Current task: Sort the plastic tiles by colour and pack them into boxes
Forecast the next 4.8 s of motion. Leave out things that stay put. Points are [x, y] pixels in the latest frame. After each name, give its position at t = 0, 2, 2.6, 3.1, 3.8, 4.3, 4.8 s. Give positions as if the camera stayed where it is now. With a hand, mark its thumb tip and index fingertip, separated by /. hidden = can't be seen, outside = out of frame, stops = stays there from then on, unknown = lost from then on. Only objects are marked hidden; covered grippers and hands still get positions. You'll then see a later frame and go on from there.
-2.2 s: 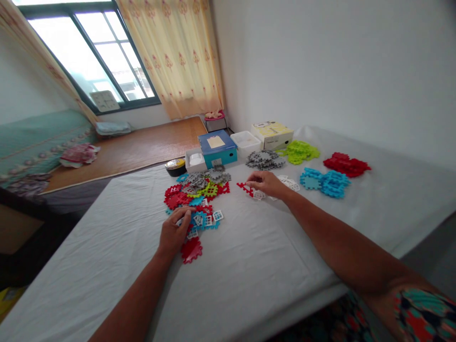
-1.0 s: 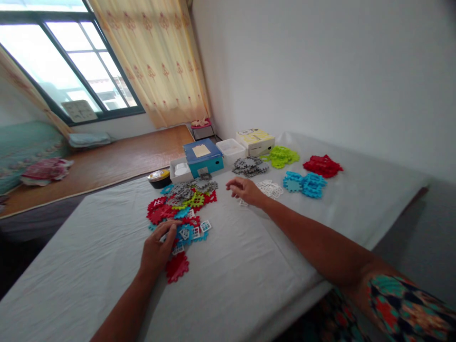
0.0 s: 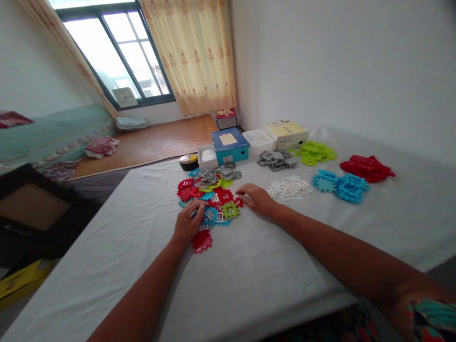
lime green tile: [230, 210] [309, 149] [306, 145] hidden hidden hidden hidden
red triangular tile: [239, 202] [239, 200] [239, 200] [239, 200] [246, 202] [290, 168] hidden
right hand: [239, 198]/[235, 197] [312, 151]/[312, 144] [305, 150]/[306, 142] [265, 176]/[259, 171] [242, 212]/[239, 201] [288, 171]/[289, 170] unknown

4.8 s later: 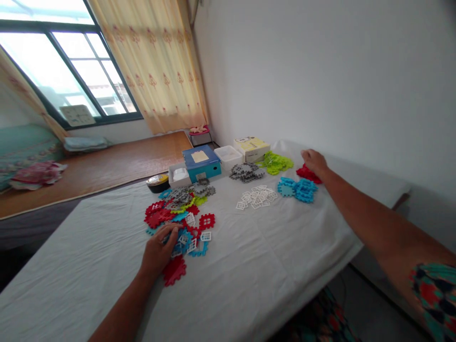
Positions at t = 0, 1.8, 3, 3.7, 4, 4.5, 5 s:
red square window tile: [207, 221] [302, 171] hidden hidden hidden hidden hidden
white window insert: [192, 245] [192, 245] [192, 245] [192, 245] [195, 254] [193, 263] [212, 225]

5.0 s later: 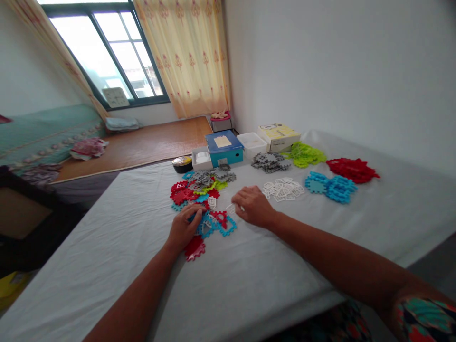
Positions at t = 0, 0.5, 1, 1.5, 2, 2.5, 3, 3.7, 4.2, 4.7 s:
blue square frame tile: [227, 225] [227, 225] [227, 225] [232, 233] [235, 242] stops
red triangular tile: [221, 218] [221, 218] [224, 222] [227, 227] [230, 232] stops
white window insert: hidden hidden hidden [225, 221] [228, 219] [233, 212] [239, 208] hidden hidden hidden
right hand: [236, 207]/[234, 205] [228, 209]/[223, 196] [215, 220]/[210, 213] [224, 218]/[220, 216] [230, 222]/[225, 218] [233, 212]/[232, 210] [239, 213]/[237, 206] [236, 201]/[231, 198] [226, 214]/[220, 207] [221, 218]/[217, 211]

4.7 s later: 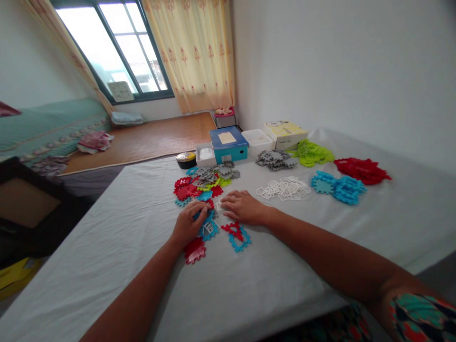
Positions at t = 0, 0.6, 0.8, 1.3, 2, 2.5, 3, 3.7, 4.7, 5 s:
red triangular tile: [234, 230] [234, 230] [234, 230] [234, 230] [232, 222] [227, 225] [227, 225] [227, 225] [230, 222] [227, 205]
white window insert: [219, 205] [231, 206] [235, 207] [259, 186] hidden hidden hidden hidden hidden hidden
white window insert: hidden [233, 217] [233, 217] [233, 217] [240, 214] [235, 216] [237, 215] [260, 191] hidden hidden
right hand: [225, 215]/[221, 208] [236, 211]/[235, 206] [236, 214]/[236, 207] [257, 183]/[257, 184] [239, 222]/[234, 217] [235, 225]/[230, 219] [236, 222]/[230, 215] [257, 187]/[255, 182] [235, 228]/[235, 222] [231, 211]/[227, 202]

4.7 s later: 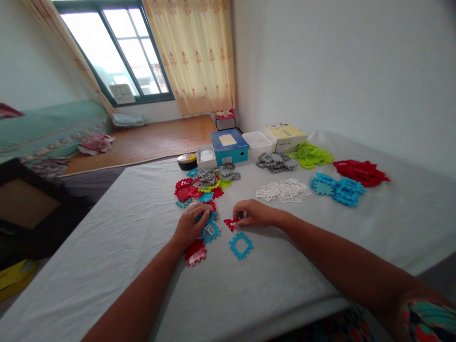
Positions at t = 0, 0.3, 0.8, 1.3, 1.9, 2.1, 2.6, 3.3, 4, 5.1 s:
blue square frame tile: [242, 246] [242, 246] [228, 234] [227, 241] [227, 241] [227, 241] [227, 241] [227, 241] [227, 241] [342, 189]
red triangular tile: [231, 223] [228, 206] [228, 207] [228, 207] [228, 207] [228, 207] [228, 207] [230, 206] hidden hidden
white square frame insert: [237, 223] [237, 223] [238, 222] [249, 197] [255, 193] [257, 197] hidden hidden hidden hidden
right hand: [236, 230]/[235, 223] [231, 212]/[228, 204] [237, 227]/[232, 226] [250, 197]/[244, 198] [249, 193]/[246, 192] [253, 185]/[251, 186] [256, 194]/[254, 195] [239, 210]/[235, 210] unknown

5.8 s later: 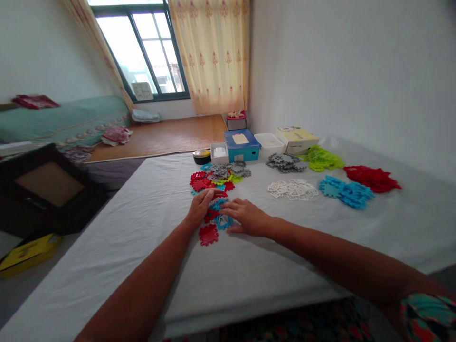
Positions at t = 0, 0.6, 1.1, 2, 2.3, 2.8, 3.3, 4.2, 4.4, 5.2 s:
blue square frame tile: [224, 221] [306, 193] [346, 187] hidden hidden hidden hidden hidden hidden hidden
heap of mixed-colour tiles: [216, 184] [216, 184] [216, 184] [221, 184] [218, 184] [225, 193] [229, 194] [230, 199] [229, 201] [226, 205]
left hand: [213, 191]/[220, 192] [214, 191]/[218, 193] [207, 188]/[210, 190] [240, 197]/[236, 184] [204, 164]/[203, 165] [216, 181]/[218, 183] [225, 204]/[219, 183] [210, 189]/[208, 178] [205, 185]/[205, 178] [211, 188]/[211, 178]
right hand: [229, 230]/[221, 215] [307, 201]/[306, 192] [336, 188]/[334, 181] [282, 214]/[276, 217] [282, 215]/[275, 215] [264, 199]/[257, 198] [231, 170]/[236, 165] [220, 180]/[215, 172] [227, 180]/[222, 179] [230, 183]/[224, 173]

